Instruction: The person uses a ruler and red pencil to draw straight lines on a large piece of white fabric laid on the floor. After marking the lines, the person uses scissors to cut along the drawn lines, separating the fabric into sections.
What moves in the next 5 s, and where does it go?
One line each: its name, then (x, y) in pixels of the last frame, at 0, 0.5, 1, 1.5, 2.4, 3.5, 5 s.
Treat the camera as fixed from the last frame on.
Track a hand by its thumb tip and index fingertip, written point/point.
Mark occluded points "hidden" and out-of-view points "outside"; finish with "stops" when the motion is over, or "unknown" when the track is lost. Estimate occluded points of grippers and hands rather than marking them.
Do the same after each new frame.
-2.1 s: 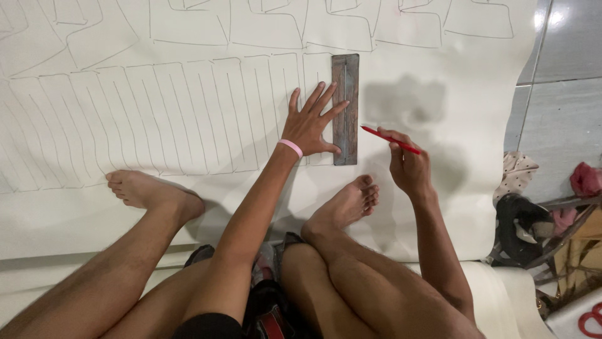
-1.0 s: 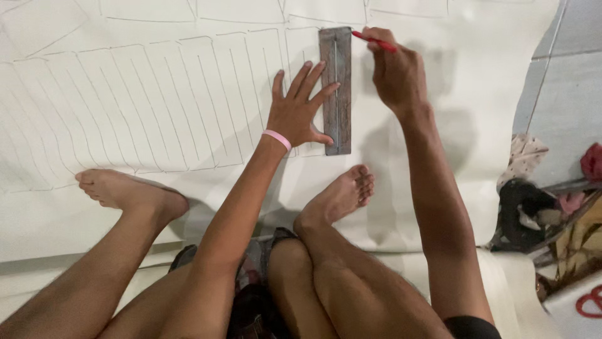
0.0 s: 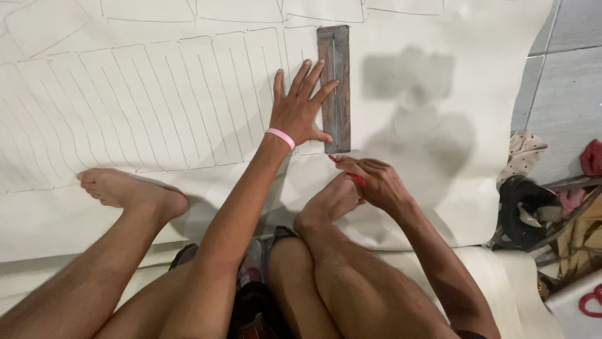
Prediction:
grey-brown slotted ruler template: (335, 89) (335, 90) (338, 92) (360, 89) (360, 89) (360, 89) (381, 89)
red pen: (348, 170) (368, 78) (358, 155) (403, 147) (407, 91) (386, 90) (414, 140)
left hand: (329, 147)/(336, 82) (329, 147)/(329, 73) (338, 150)/(344, 83) (354, 148)/(363, 81) (354, 147)/(363, 80) (354, 147)/(362, 81) (373, 145)/(385, 79)
right hand: (350, 179)/(342, 165) (368, 87)/(360, 71) (361, 167)/(353, 150) (406, 147)/(397, 136) (411, 89)/(400, 84) (389, 92)/(382, 75) (413, 146)/(406, 132)

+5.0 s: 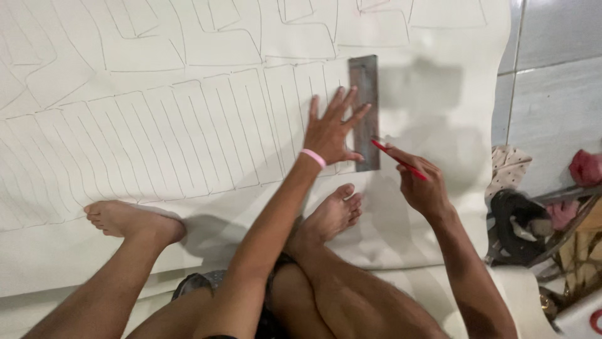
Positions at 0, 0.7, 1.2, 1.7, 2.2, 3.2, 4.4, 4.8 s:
grey-brown slotted ruler template: (365, 113) (367, 110) (368, 111) (369, 112) (367, 111) (366, 108) (393, 106) (393, 106)
red pen: (399, 160) (422, 153) (412, 99) (379, 61) (395, 84) (395, 102) (435, 161) (441, 160)
left hand: (362, 165)/(367, 103) (364, 164)/(368, 102) (364, 163)/(368, 102) (365, 163)/(368, 103) (364, 162)/(368, 101) (361, 161)/(358, 93) (387, 159)/(401, 98) (385, 161)/(401, 99)
right hand: (398, 165)/(390, 152) (425, 152)/(415, 141) (413, 98)/(405, 90) (380, 60)/(372, 58) (393, 91)/(389, 76) (394, 109)/(388, 95) (436, 160)/(428, 149) (443, 158)/(435, 149)

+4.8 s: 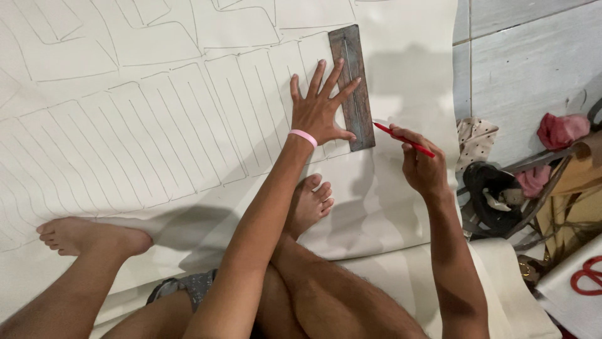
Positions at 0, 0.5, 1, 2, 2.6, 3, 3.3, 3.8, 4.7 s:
red pen: (404, 140) (406, 133) (402, 107) (360, 31) (382, 136) (389, 50) (385, 48) (398, 166) (368, 68)
left hand: (353, 147)/(360, 80) (354, 146)/(360, 80) (353, 148)/(359, 83) (352, 153)/(359, 89) (351, 150)/(357, 86) (349, 147)/(357, 82) (350, 148)/(358, 83) (351, 147)/(359, 82) (350, 147)/(341, 71)
right hand: (406, 137)/(397, 129) (407, 130)/(399, 122) (404, 103)/(395, 98) (362, 28)/(354, 31) (390, 127)/(379, 117) (392, 51)/(385, 44) (383, 48)/(378, 36) (395, 164)/(387, 150) (373, 81)/(362, 67)

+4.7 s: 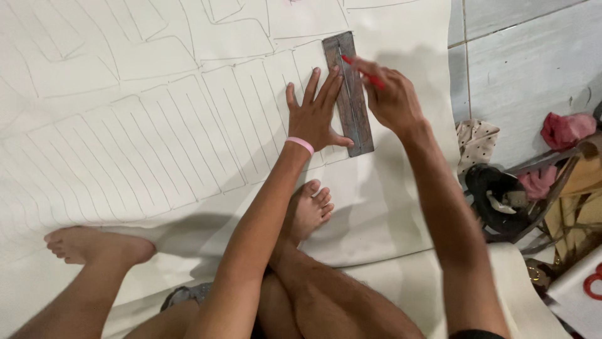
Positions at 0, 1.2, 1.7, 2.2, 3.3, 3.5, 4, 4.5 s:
grey-brown slotted ruler template: (349, 94) (389, 84) (389, 84) (384, 84) (374, 86) stops
red pen: (364, 73) (391, 196) (440, 138) (411, 105) (406, 114) (406, 114) (407, 113) (424, 17)
left hand: (349, 151)/(338, 76) (285, 139)/(264, 124) (299, 159)/(288, 148) (357, 120)/(342, 83) (363, 136)/(350, 76) (364, 136)/(349, 77) (366, 143)/(347, 76) (365, 141)/(367, 62)
right hand: (370, 85)/(358, 72) (388, 197)/(394, 194) (429, 144)/(439, 128) (392, 138)/(390, 95) (385, 151)/(384, 107) (385, 151)/(384, 107) (385, 151)/(384, 107) (419, 12)/(409, 18)

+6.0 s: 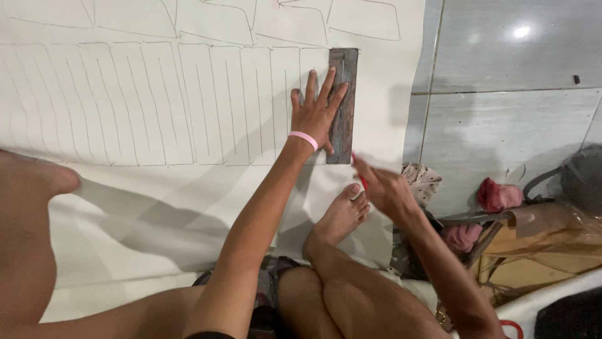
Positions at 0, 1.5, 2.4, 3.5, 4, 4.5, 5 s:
grey-brown slotted ruler template: (341, 105) (341, 106) (339, 108) (346, 89) stops
red pen: (361, 175) (371, 142) (371, 159) (350, 155) (197, 145) hidden hidden
left hand: (329, 156)/(345, 84) (330, 161)/(334, 87) (330, 161)/(332, 87) (345, 140)/(353, 130) (136, 127)/(136, 131) unknown
right hand: (361, 170)/(356, 155) (369, 145)/(358, 135) (371, 156)/(364, 146) (346, 144)/(334, 157) (212, 161)/(205, 152) unknown

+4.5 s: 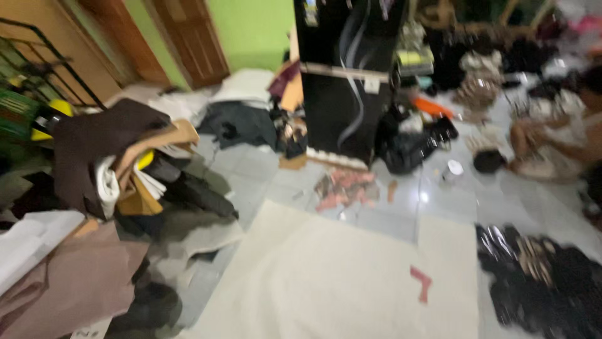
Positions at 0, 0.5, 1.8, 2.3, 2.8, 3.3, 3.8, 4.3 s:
red pen: outside (324, 313) (342, 138) (388, 119) outside outside (340, 83) (323, 120)
slim black-handled tool: hidden hidden hidden hidden hidden hidden (326, 78) (310, 110)

